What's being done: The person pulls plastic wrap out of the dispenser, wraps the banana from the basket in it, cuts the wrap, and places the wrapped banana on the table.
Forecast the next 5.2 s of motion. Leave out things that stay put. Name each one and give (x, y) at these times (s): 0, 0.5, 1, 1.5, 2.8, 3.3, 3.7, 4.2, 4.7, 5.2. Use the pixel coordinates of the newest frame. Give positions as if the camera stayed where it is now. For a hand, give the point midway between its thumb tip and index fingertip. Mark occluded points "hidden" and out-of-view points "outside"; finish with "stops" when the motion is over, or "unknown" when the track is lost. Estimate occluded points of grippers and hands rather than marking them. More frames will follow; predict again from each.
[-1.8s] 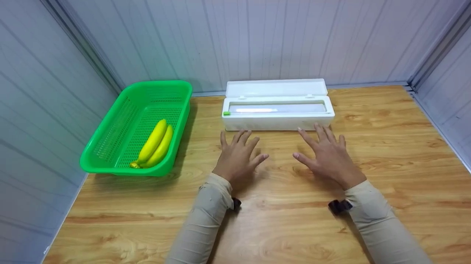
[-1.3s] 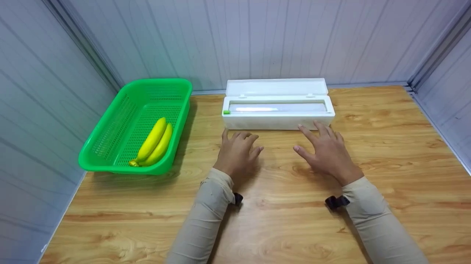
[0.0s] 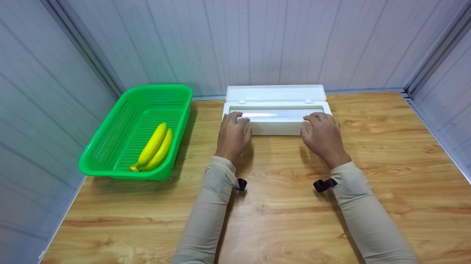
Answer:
left hand: (247, 122) (248, 123) (250, 122) (250, 121) (251, 117) (252, 116) (258, 124) (256, 117) (256, 116) (252, 118)

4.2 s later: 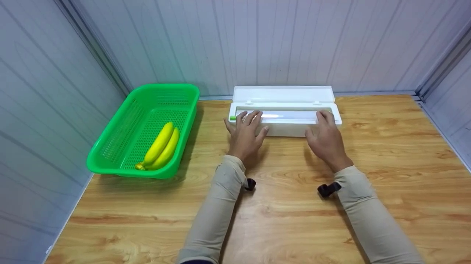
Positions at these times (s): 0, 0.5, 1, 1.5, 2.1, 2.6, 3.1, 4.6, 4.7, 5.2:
left hand: (263, 118) (263, 117) (258, 118) (259, 117) (260, 119) (257, 116) (258, 112) (247, 118) (246, 117) (241, 113)

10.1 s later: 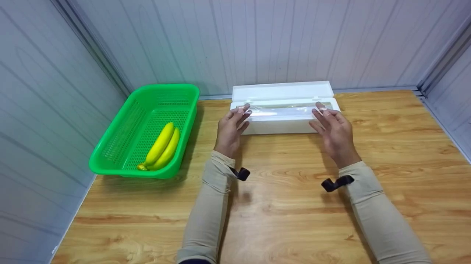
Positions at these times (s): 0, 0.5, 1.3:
right hand: (322, 111) (323, 109) (324, 101)

